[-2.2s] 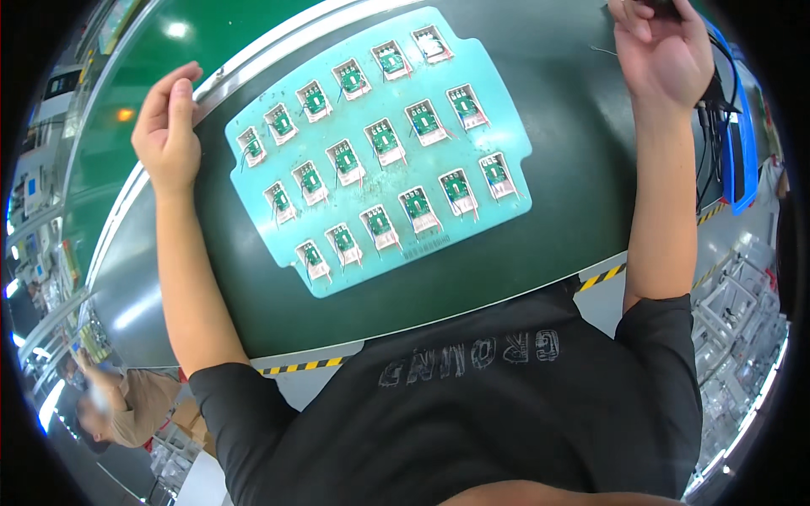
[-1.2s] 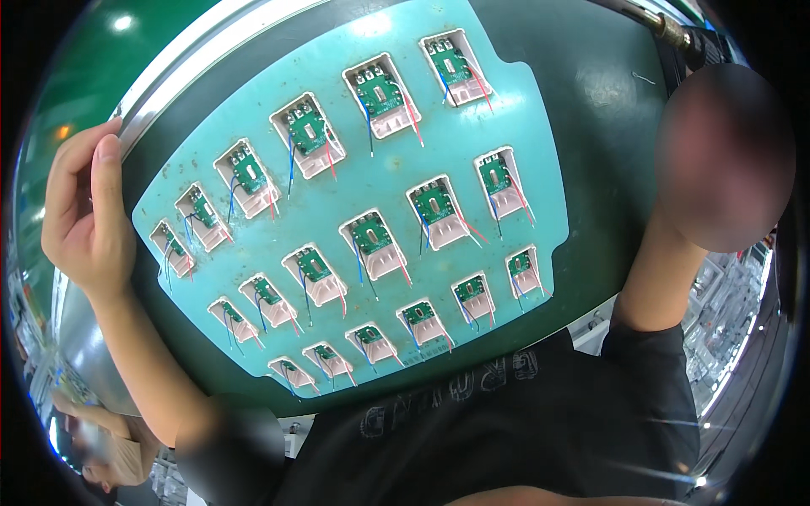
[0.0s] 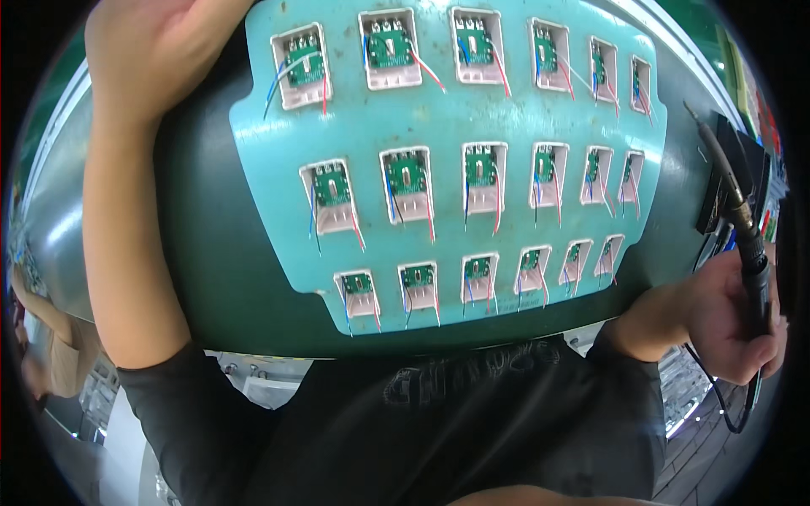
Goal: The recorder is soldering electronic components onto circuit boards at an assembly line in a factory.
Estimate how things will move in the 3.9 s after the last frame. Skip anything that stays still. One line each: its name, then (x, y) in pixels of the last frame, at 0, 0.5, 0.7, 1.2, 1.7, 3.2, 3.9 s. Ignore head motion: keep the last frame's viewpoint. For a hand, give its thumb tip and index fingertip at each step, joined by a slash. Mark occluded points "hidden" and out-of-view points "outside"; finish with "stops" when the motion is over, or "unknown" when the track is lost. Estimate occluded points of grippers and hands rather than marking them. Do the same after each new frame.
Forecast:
black-handled soldering iron: (752, 250) (744, 272) (740, 281) (729, 305) (746, 285) (753, 280) (756, 267)
left hand: outside outside outside outside/(251, 3) outside outside outside

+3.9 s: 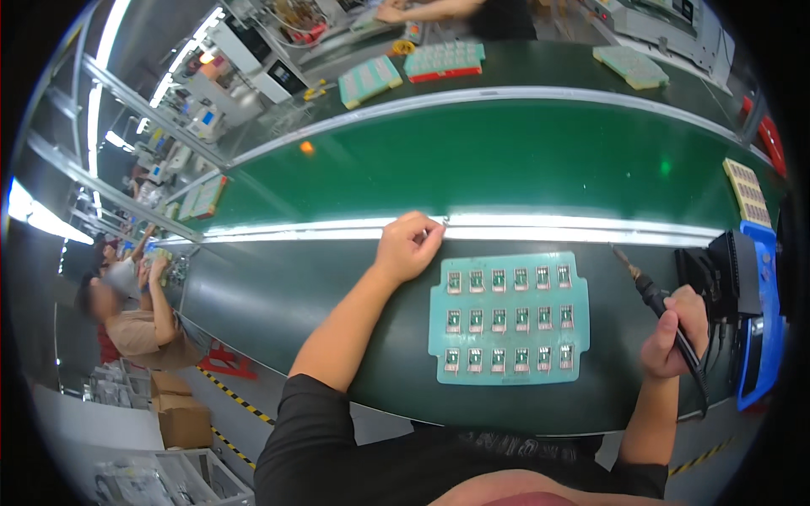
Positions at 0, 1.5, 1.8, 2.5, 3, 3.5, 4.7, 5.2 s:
black-handled soldering iron: (658, 304) hidden (665, 290) (607, 301) (621, 308) (630, 311) (614, 299) (615, 293)

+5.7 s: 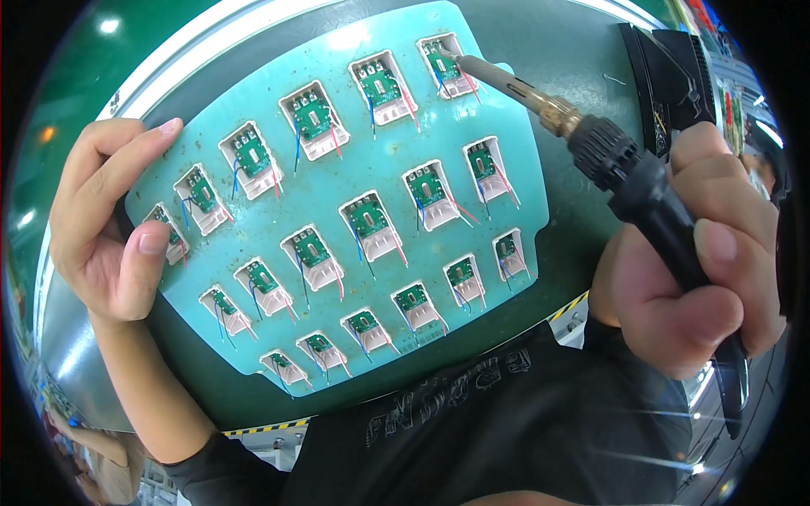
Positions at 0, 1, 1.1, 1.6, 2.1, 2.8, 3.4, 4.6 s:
black-handled soldering iron: (628, 175) (595, 154) (599, 160) (631, 188) (590, 227) (631, 241) (620, 224) (593, 218)
right hand: (753, 344)/(749, 217) (735, 372)/(750, 290) (734, 379)/(751, 301) (708, 382)/(728, 304) (663, 445)/(716, 288) (671, 476)/(748, 313) (670, 459)/(742, 260) (666, 468)/(748, 295)

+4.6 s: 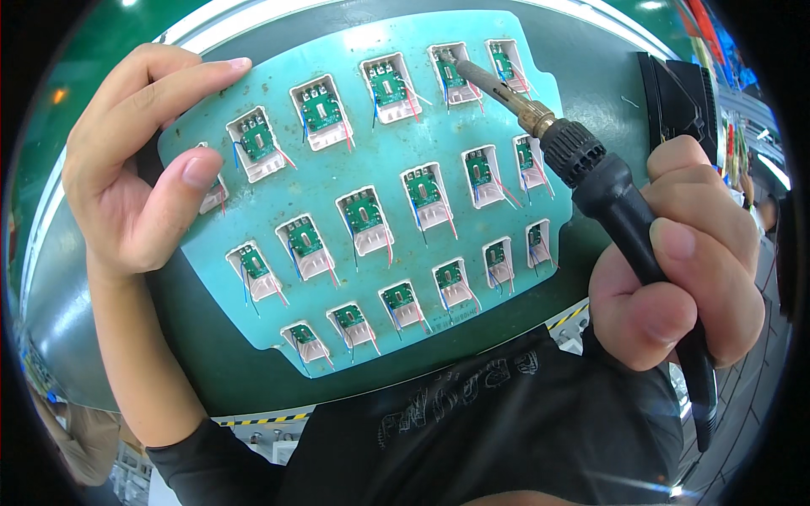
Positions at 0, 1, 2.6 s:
left hand: (215, 164)/(219, 69) (202, 176)/(209, 82) (73, 121)/(71, 161)

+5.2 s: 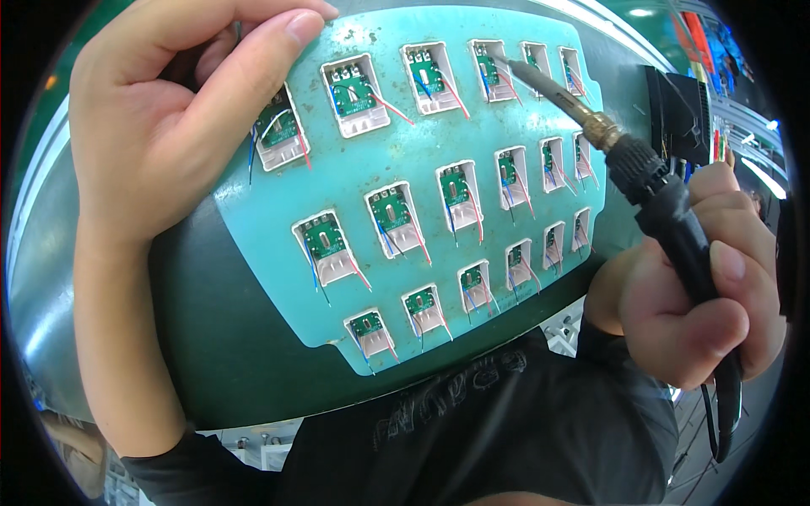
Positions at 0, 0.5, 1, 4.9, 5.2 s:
black-handled soldering iron: (654, 192) (631, 175) (636, 181) hidden (697, 180)
left hand: (284, 31)/(313, 17) (283, 31)/(311, 15) (286, 37)/(308, 22) (121, 69)/(140, 8) (209, 97)/(235, 32)
right hand: (741, 385)/(762, 296) (730, 377)/(748, 276) (724, 346)/(734, 245) unknown

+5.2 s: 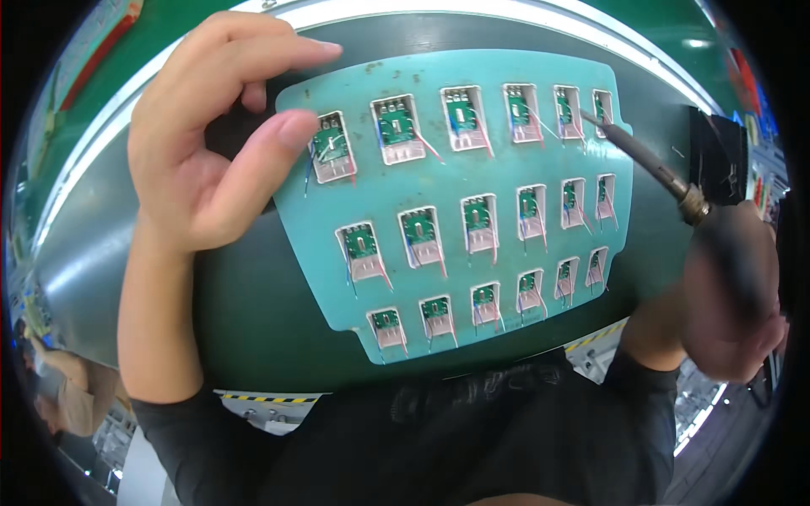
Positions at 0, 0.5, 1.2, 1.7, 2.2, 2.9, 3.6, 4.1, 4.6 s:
black-handled soldering iron: (711, 234) (716, 223) (687, 201) (687, 204) (718, 234) (630, 321) (569, 272) (564, 245) (582, 264)
left hand: (290, 101)/(316, 49) (366, 9)/(405, 2) (409, 30)/(435, 25) (414, 31)/(437, 26) (411, 29)/(434, 25) (286, 111)/(307, 101) (256, 137)/(277, 119) (274, 129)/(296, 112) (275, 128)/(299, 111)

